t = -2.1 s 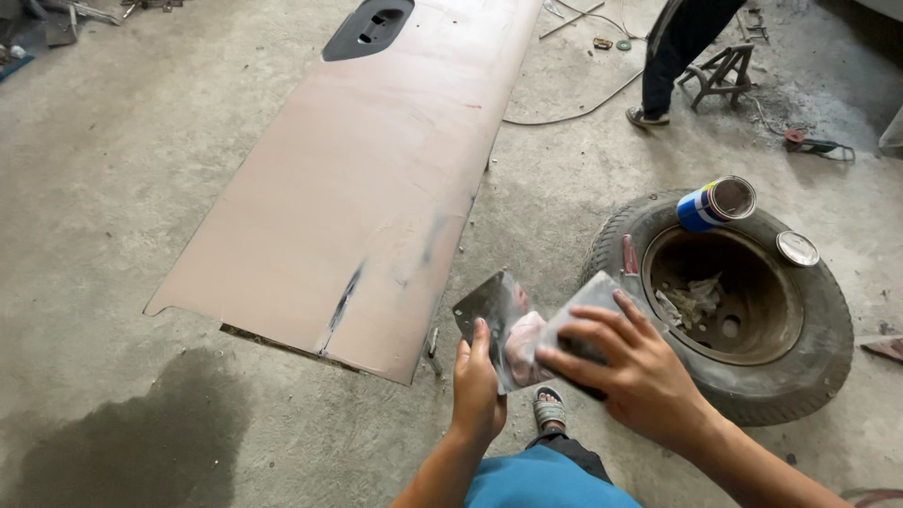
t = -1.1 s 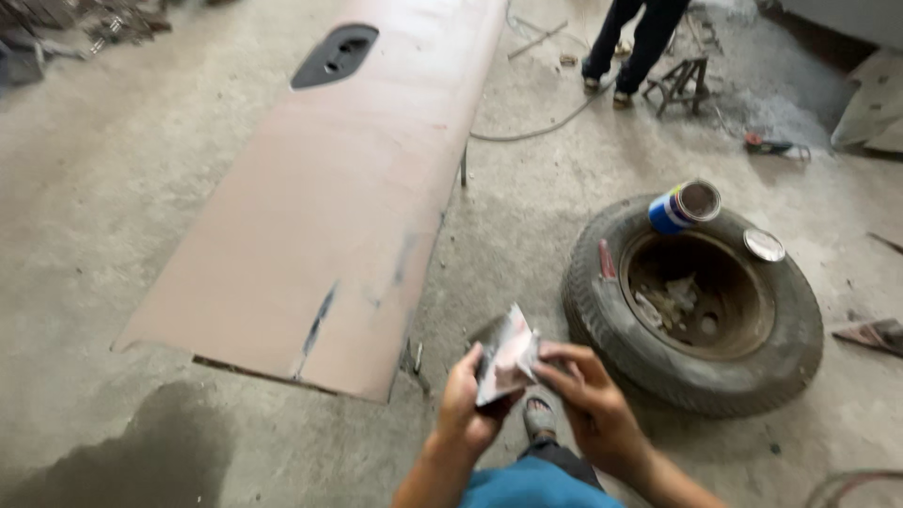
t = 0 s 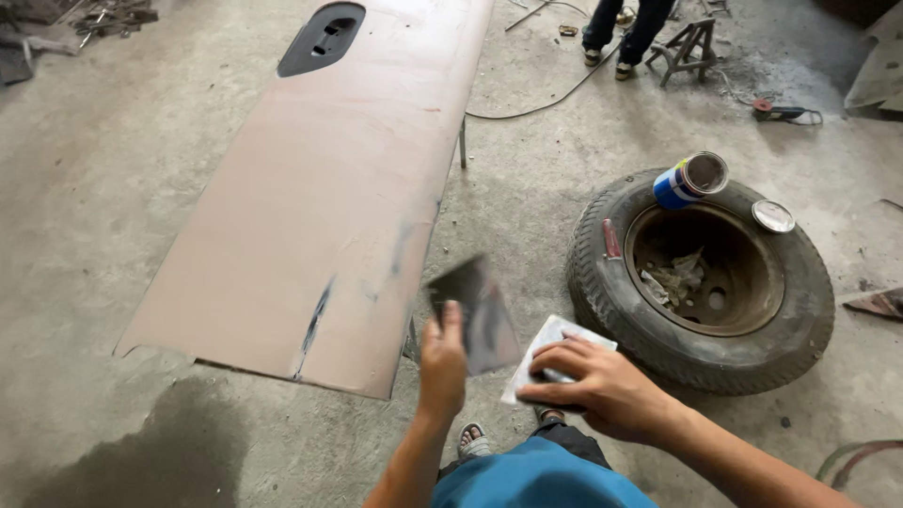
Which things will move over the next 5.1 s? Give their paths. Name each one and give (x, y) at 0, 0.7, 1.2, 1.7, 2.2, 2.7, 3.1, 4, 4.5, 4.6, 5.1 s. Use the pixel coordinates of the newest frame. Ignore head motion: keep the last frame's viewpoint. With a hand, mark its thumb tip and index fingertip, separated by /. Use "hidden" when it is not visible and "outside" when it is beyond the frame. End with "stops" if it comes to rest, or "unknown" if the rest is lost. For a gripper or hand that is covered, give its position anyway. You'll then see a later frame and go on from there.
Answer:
steel putty plate with pink filler: (476, 313) (506, 336) (458, 302) (505, 323) (487, 295) (521, 291) (492, 263) (537, 266) (533, 266) (505, 260) (529, 289)
metal spreader with black grip: (559, 360) (584, 296) (565, 339) (555, 331) (600, 306) (572, 264) (603, 297) (634, 246) (623, 287) (629, 275) (635, 261)
left hand: (448, 312)/(465, 326) (478, 326)/(498, 341) (430, 301)/(439, 286) (482, 317)/(518, 310) (451, 291)/(479, 277) (507, 287)/(526, 300) (466, 265)/(477, 263) (507, 265)/(518, 259) (509, 253)/(522, 270) (483, 267)/(496, 267) (494, 302)/(501, 289)
right hand: (561, 398)/(521, 393) (598, 333)/(553, 307) (574, 379)/(557, 360) (584, 372)/(535, 333) (607, 318)/(590, 279) (589, 298)/(535, 287) (612, 330)/(575, 314) (656, 284)/(613, 249) (643, 322)/(597, 312) (641, 306)/(616, 289) (666, 286)/(615, 284)

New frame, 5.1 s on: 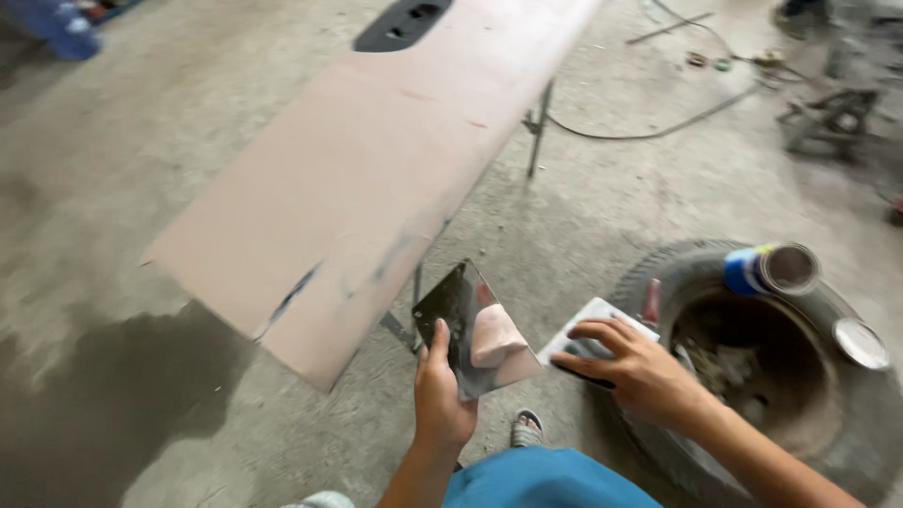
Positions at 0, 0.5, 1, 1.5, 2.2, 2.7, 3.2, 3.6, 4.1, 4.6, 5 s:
steel putty plate with pink filler: (476, 329) (289, 423) (233, 418) (128, 381) (111, 328) (100, 336) (84, 350) (74, 360) (73, 370) stops
metal spreader with black grip: (595, 341) (569, 272) (359, 378) (259, 360) (217, 354) (201, 351) (274, 389) (288, 359) (227, 309) (207, 332) (249, 370)
left hand: (433, 331)/(452, 318) (247, 460)/(262, 415) (194, 450)/(211, 421) (78, 409)/(114, 376) (71, 349)/(108, 314) (60, 362)/(98, 325) (42, 377)/(77, 342) (32, 387)/(60, 352) (27, 396)/(56, 361) stops
right hand: (620, 379)/(562, 357) (583, 274)/(565, 283) (394, 395)/(333, 368) (292, 378)/(226, 372) (242, 363)/(197, 355) (225, 356)/(184, 350) (302, 418)/(241, 399) (318, 380)/(259, 365) (255, 330)/(203, 315) (229, 356)/(186, 336) (275, 404)/(219, 385)

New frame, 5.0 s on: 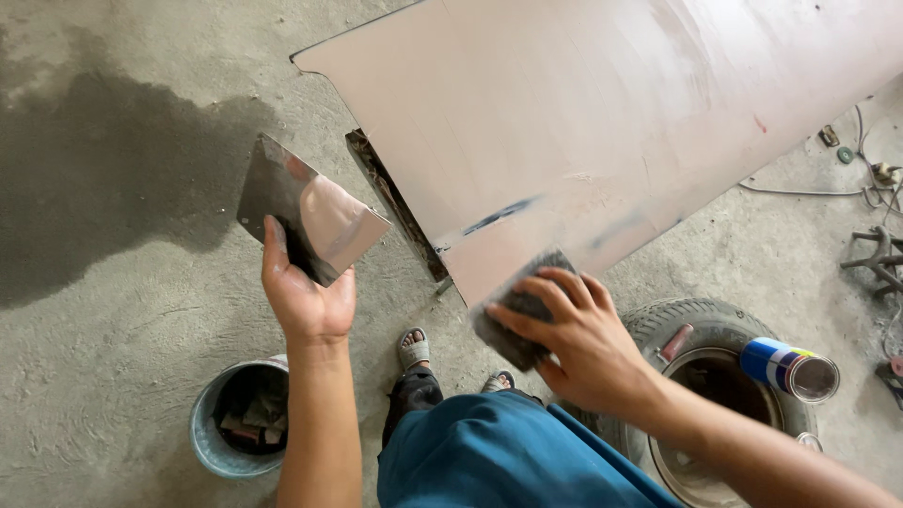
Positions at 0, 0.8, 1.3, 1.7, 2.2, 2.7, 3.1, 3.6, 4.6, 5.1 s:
steel putty plate with pink filler: (310, 212) (310, 211) (317, 210) (320, 215) (309, 216) (330, 216) (435, 228) (385, 197) (369, 200) (345, 208)
metal spreader with black grip: (526, 309) (556, 215) (572, 313) (564, 262) (544, 243) (574, 333) (607, 294) (598, 235) (610, 311) (574, 196)
left hand: (263, 221)/(290, 189) (266, 219)/(289, 184) (273, 215)/(297, 180) (275, 224)/(298, 189) (266, 225)/(288, 191) (287, 221)/(313, 189) (402, 241)/(403, 212) (354, 213)/(357, 182) (329, 212)/(339, 178) (306, 225)/(316, 188)
right hand: (540, 357)/(490, 310) (561, 255)/(524, 215) (574, 356)/(540, 314) (568, 302)/(540, 257) (547, 288)/(516, 241) (585, 385)/(539, 333) (634, 338)/(578, 291) (599, 271)/(564, 234) (605, 355)/(573, 306) (580, 239)/(545, 197)

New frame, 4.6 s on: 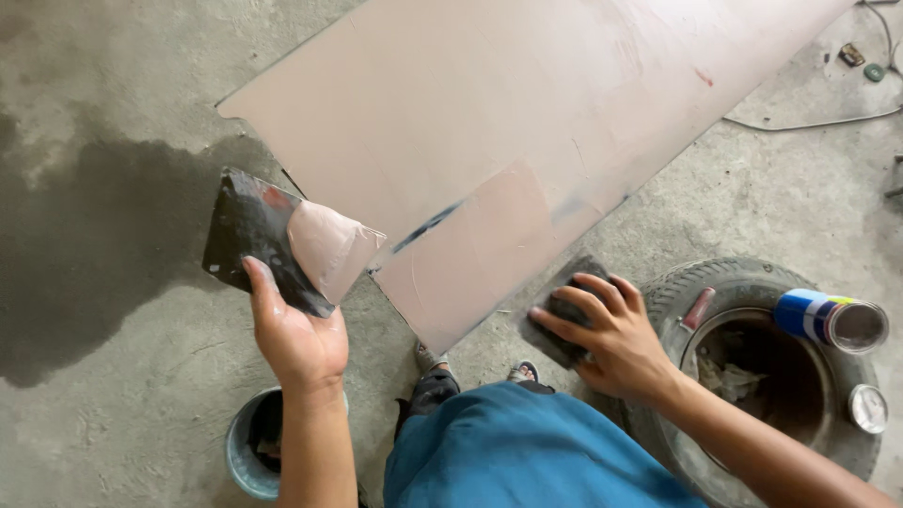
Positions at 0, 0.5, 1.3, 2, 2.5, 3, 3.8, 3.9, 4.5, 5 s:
steel putty plate with pink filler: (291, 241) (267, 254) (293, 238) (346, 212) (288, 233) (289, 228) (261, 246) (263, 247) (402, 226) (411, 175)
metal spreader with black grip: (569, 310) (506, 200) (560, 307) (524, 255) (502, 208) (550, 309) (505, 258) (516, 286) (584, 287) (592, 219)
left hand: (241, 264)/(261, 222) (219, 281)/(239, 237) (249, 262)/(265, 223) (313, 236)/(328, 205) (246, 258)/(268, 217) (246, 252)/(268, 210) (216, 274)/(236, 233) (215, 275)/(236, 233) (365, 249)/(373, 215) (372, 191)/(398, 162)
right hand: (571, 356)/(527, 312) (521, 243)/(475, 207) (575, 355)/(526, 310) (550, 294)/(489, 261) (528, 244)/(476, 213) (571, 353)/(516, 310) (526, 300)/(472, 259) (539, 332)/(483, 291) (622, 347)/(560, 294) (605, 251)/(558, 218)

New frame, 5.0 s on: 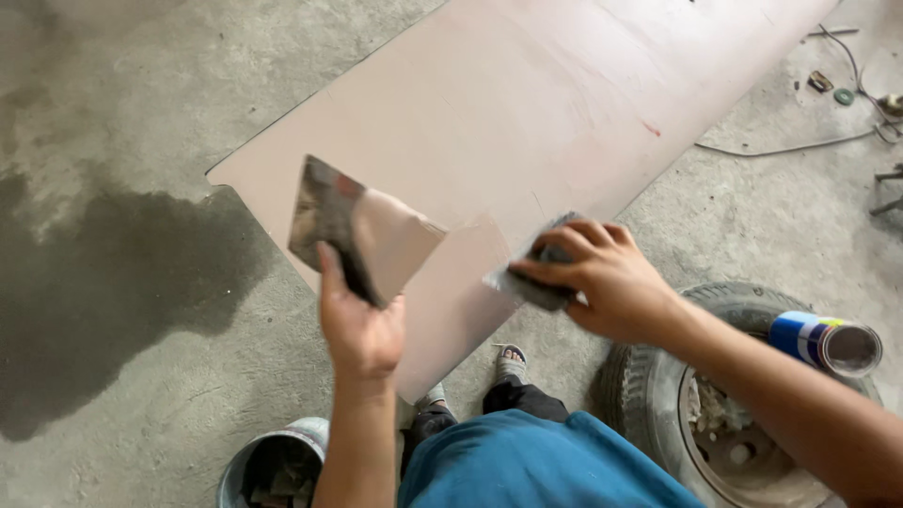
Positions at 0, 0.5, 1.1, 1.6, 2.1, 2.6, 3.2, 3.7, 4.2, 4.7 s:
steel putty plate with pink filler: (363, 233) (320, 248) (329, 234) (295, 258) (298, 248) (290, 263) (292, 254) (411, 236) (459, 210) (404, 229)
metal spreader with black grip: (543, 267) (518, 195) (567, 289) (500, 198) (548, 302) (504, 205) (531, 301) (609, 275) (580, 251) (557, 157)
left hand: (323, 252)/(351, 221) (280, 267)/(307, 234) (284, 248)/(310, 217) (252, 282)/(275, 247) (252, 271)/(279, 239) (245, 288)/(271, 247) (247, 277)/(274, 241) (377, 256)/(384, 222) (428, 226)/(443, 203) (364, 245)/(385, 211)
right hand: (559, 297)/(509, 267) (533, 228)/(496, 203) (575, 328)/(537, 291) (510, 228)/(481, 199) (560, 350)/(516, 311) (512, 235)/(483, 203) (543, 344)/(499, 309) (641, 323)/(580, 280) (605, 276)/(552, 256) (572, 183)/(538, 158)

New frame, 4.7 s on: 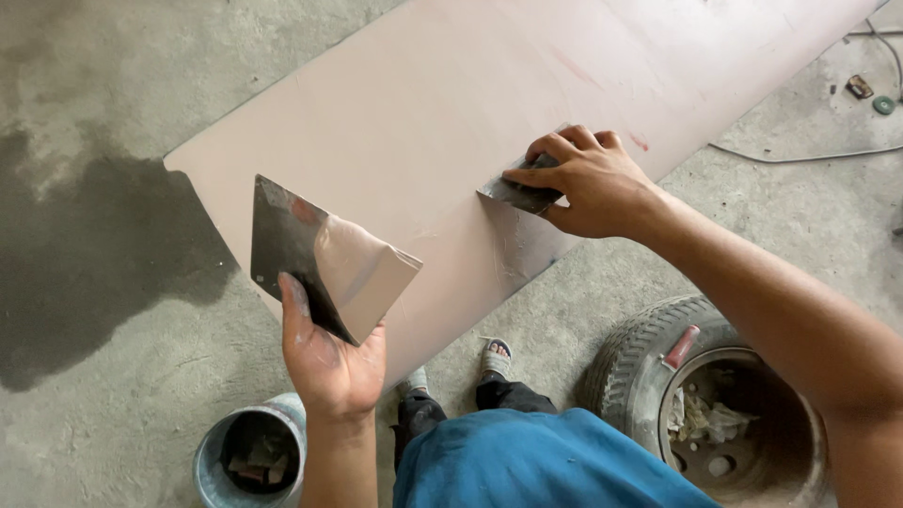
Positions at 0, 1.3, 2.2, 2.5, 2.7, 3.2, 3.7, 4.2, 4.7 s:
steel putty plate with pink filler: (330, 261) (301, 268) (332, 253) (462, 235) (519, 221) (469, 223) (458, 223) (456, 220) (422, 237)
metal spreader with black grip: (526, 179) (526, 177) (562, 313) (594, 269) (609, 273) (601, 144) (604, 229) (629, 242) (598, 144)
left hand: (280, 279)/(311, 240) (251, 289)/(284, 247) (286, 274)/(316, 232) (436, 248)/(444, 219) (497, 230)/(505, 208) (426, 232)/(464, 209) (417, 230)/(444, 207) (416, 228)/(441, 203) (381, 249)/(405, 220)
right hand: (541, 209)/(506, 179) (532, 203)/(510, 173) (576, 349)/(536, 306) (643, 327)/(574, 271) (634, 317)/(572, 278) (613, 177)/(580, 148) (603, 267)/(583, 233) (625, 280)/(607, 241) (598, 176)/(578, 140)

